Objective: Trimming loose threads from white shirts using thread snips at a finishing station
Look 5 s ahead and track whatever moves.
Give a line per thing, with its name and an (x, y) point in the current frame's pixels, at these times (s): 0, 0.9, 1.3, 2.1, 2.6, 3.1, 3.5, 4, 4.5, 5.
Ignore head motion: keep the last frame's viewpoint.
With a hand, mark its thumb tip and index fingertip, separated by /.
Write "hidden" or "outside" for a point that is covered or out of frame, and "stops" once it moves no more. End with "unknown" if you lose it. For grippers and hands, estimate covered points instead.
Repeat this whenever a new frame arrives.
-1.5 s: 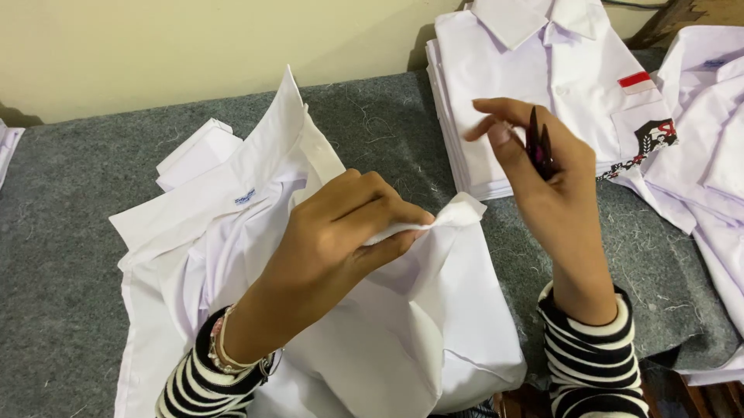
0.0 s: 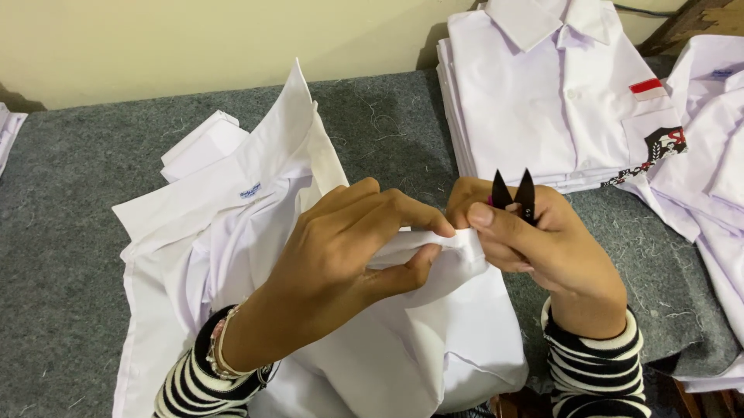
white collared shirt: (337, 331) (353, 330) (336, 296) (350, 328) (352, 327) (352, 326) (354, 323) (353, 326) (366, 310) (353, 330)
black and magenta thread snips: (514, 200) (488, 227) (522, 212) (526, 205) (524, 222) (530, 229) (585, 191) (520, 195) (586, 178) (580, 234)
left hand: (438, 242)/(440, 230) (395, 246)/(409, 251) (289, 201)/(324, 201) (434, 239)/(418, 248) (438, 237)/(432, 251) (438, 244)/(444, 248) (432, 245)/(442, 243) (431, 244)/(435, 246) (433, 221)/(445, 229) (433, 228)/(437, 233)
right hand: (471, 213)/(461, 242) (445, 244)/(416, 222) (474, 231)/(482, 240) (488, 199)/(469, 217) (447, 238)/(454, 217) (459, 244)/(454, 235) (539, 176)/(506, 195) (475, 190)/(448, 219) (555, 143)/(517, 161) (548, 215)/(508, 231)

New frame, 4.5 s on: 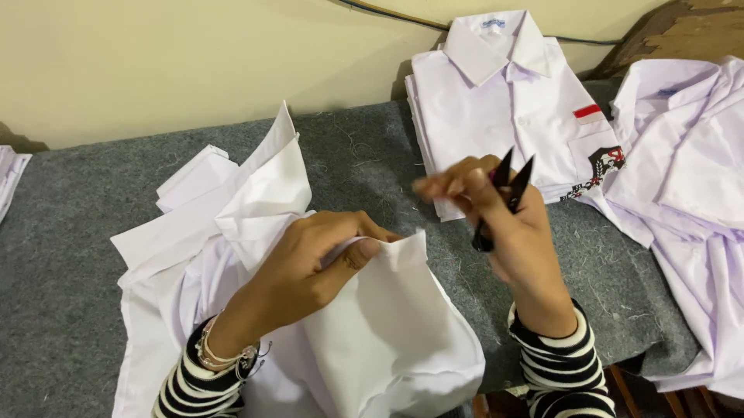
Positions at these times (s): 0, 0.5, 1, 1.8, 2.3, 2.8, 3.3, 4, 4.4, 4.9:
white collared shirt: (328, 319) (318, 337) (314, 334) (304, 342) (305, 303) (296, 304) (295, 291) (291, 282) (281, 281) (273, 278)
black and magenta thread snips: (500, 203) (492, 249) (483, 222) (469, 189) (473, 176) (437, 235) (420, 251) (392, 205) (398, 231) (399, 239)
left hand: (379, 243)/(397, 248) (379, 248)/(390, 252) (371, 247)/(376, 258) (377, 185)/(385, 194) (377, 205)/(390, 191) (355, 213)/(379, 191) (366, 187)/(375, 169) (344, 137)/(355, 126) (348, 176)/(360, 148) (345, 188)/(365, 164)
right hand: (473, 177)/(449, 190) (463, 235)/(442, 249) (405, 228)/(434, 208) (392, 186)/(406, 184) (417, 165)/(404, 172) (421, 187)/(439, 279) (401, 197)/(409, 278) (382, 157)/(376, 216) (372, 179)/(406, 263) (376, 190)/(402, 271)

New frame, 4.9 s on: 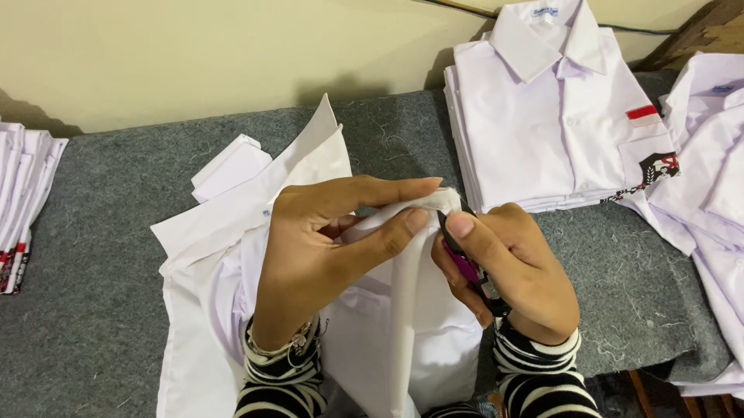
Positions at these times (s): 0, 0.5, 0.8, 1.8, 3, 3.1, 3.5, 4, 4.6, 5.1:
black and magenta thread snips: (468, 265) (466, 258) (460, 241) (463, 236) (454, 258) (453, 255) (448, 252) (445, 254) (566, 240) (542, 206)
left hand: (421, 216)/(436, 187) (423, 215)/(435, 190) (421, 216)/(435, 193) (424, 216)/(438, 198) (420, 213)/(430, 193) (423, 213)/(432, 194) (424, 214)/(433, 194) (423, 217)/(434, 195) (419, 213)/(431, 189) (437, 226)/(444, 201)
right hand: (449, 216)/(466, 294) (453, 218)/(467, 296) (452, 227)/(463, 290) (457, 226)/(458, 288) (472, 217)/(457, 279) (466, 218)/(457, 277) (460, 221)/(453, 278) (455, 223)/(448, 280) (639, 217)/(556, 257) (460, 214)/(517, 217)

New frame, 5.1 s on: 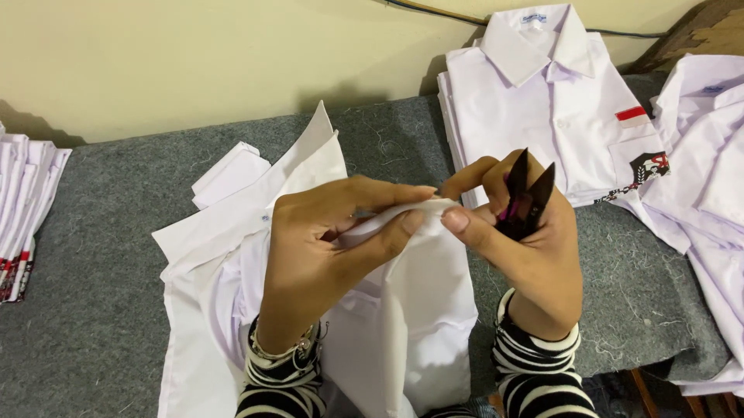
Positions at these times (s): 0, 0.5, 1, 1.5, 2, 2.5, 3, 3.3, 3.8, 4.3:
black and magenta thread snips: (523, 203) (543, 197) (528, 202) (533, 192) (523, 189) (528, 185) (525, 195) (502, 214) (498, 212) (494, 209)
left hand: (421, 222)/(429, 199) (418, 218)/(437, 194) (406, 205)/(424, 199) (413, 201)/(410, 191) (393, 182)/(413, 170) (420, 217)/(422, 194) (417, 214)/(421, 201) (424, 214)/(423, 200) (438, 219)/(440, 199) (437, 221)/(428, 207)
right hand: (446, 212)/(501, 214) (449, 217)/(520, 209) (439, 206)/(511, 217) (455, 198)/(524, 206) (450, 192)/(512, 202) (455, 194)/(515, 205) (467, 205)/(496, 191) (438, 210)/(445, 195) (448, 198)/(446, 199) (449, 198)/(447, 198)

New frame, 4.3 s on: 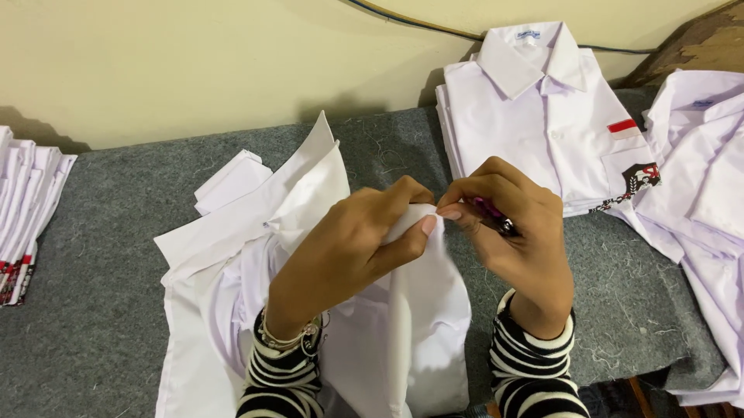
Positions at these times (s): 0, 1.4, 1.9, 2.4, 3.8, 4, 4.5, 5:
black and magenta thread snips: (491, 215) (484, 208) (470, 226) (469, 232) (471, 241) (487, 224) (493, 185) (494, 214)
left hand: (435, 225)/(427, 213) (423, 226)/(418, 221) (437, 245)/(430, 242) (434, 249)/(432, 240) (438, 263)/(434, 246) (434, 261)/(430, 247) (423, 245)/(453, 223) (432, 247)/(435, 227)
right hand: (447, 204)/(445, 204) (465, 229)/(457, 197) (456, 252)/(444, 223) (454, 254)/(446, 227) (457, 259)/(449, 238) (471, 246)/(468, 218) (480, 202)/(450, 165) (441, 232)/(482, 220)

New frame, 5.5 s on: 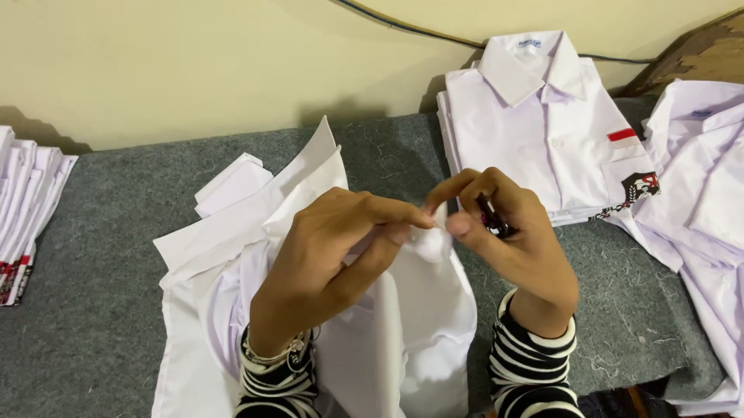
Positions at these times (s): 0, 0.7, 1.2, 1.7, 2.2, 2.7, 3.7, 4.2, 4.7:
white collared shirt: (351, 318) (359, 308) (359, 306) (359, 318) (346, 295) (358, 287) (362, 301) (369, 301) (362, 303)
black and magenta thread snips: (493, 216) (473, 218) (508, 201) (476, 202) (488, 206) (519, 192) (556, 178) (533, 212) (513, 217)
left hand: (401, 228)/(428, 223) (369, 215)/(396, 197) (376, 208)/(408, 200) (402, 251)/(411, 218) (321, 206)/(325, 183) (356, 155)/(353, 146) (439, 220)/(429, 214) (433, 221)/(438, 214) (429, 219)/(416, 231)
right hand: (453, 217)/(477, 220) (433, 233)/(465, 224) (447, 205)/(489, 207) (430, 212)/(468, 209) (443, 242)/(481, 210) (457, 208)/(515, 194) (478, 188)/(546, 190) (452, 227)/(521, 213) (453, 207)/(499, 218)

